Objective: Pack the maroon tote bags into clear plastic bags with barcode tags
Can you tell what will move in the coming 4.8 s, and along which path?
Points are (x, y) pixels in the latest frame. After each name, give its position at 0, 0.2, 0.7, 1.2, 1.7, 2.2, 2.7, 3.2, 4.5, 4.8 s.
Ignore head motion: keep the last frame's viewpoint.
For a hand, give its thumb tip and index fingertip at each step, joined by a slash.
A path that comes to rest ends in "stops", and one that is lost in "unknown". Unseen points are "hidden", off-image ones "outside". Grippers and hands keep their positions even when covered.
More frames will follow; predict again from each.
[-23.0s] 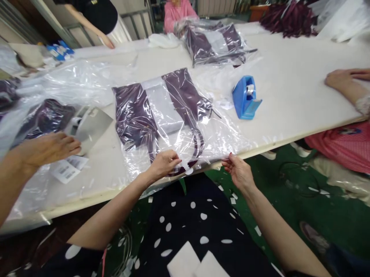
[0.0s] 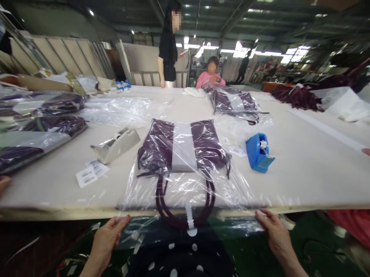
left hand: (131, 214)/(127, 222) (128, 216)/(125, 225) (124, 218)/(123, 229) (114, 228)/(112, 241) (109, 224)/(95, 241) (164, 173)/(153, 183) (178, 169)/(177, 173) (183, 187)/(185, 176) (185, 189)/(185, 177) (186, 189)/(185, 177)
right hand: (257, 212)/(259, 208) (261, 215)/(265, 214) (165, 174)/(165, 164) (153, 219)/(152, 202) (152, 224)/(152, 203) (169, 198)/(164, 191) (182, 176)/(185, 177) (189, 173)/(190, 176) (199, 169)/(197, 166) (187, 173)/(184, 172)

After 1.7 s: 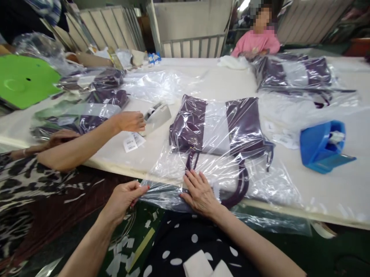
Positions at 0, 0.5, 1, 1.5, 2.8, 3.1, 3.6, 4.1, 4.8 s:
left hand: (150, 186)/(140, 195) (201, 153)/(188, 160) (211, 151)/(209, 155) (213, 169)/(215, 159) (214, 171)/(215, 159) (215, 172)/(215, 160) (215, 173)/(213, 164) (215, 173)/(214, 162) (212, 171)/(214, 164)
right hand: (182, 194)/(183, 177) (202, 178)/(195, 169) (214, 158)/(216, 159) (221, 157)/(220, 159) (239, 155)/(236, 151) (219, 157)/(216, 155) (217, 151)/(217, 154) (210, 153)/(209, 155) (208, 153)/(208, 155)

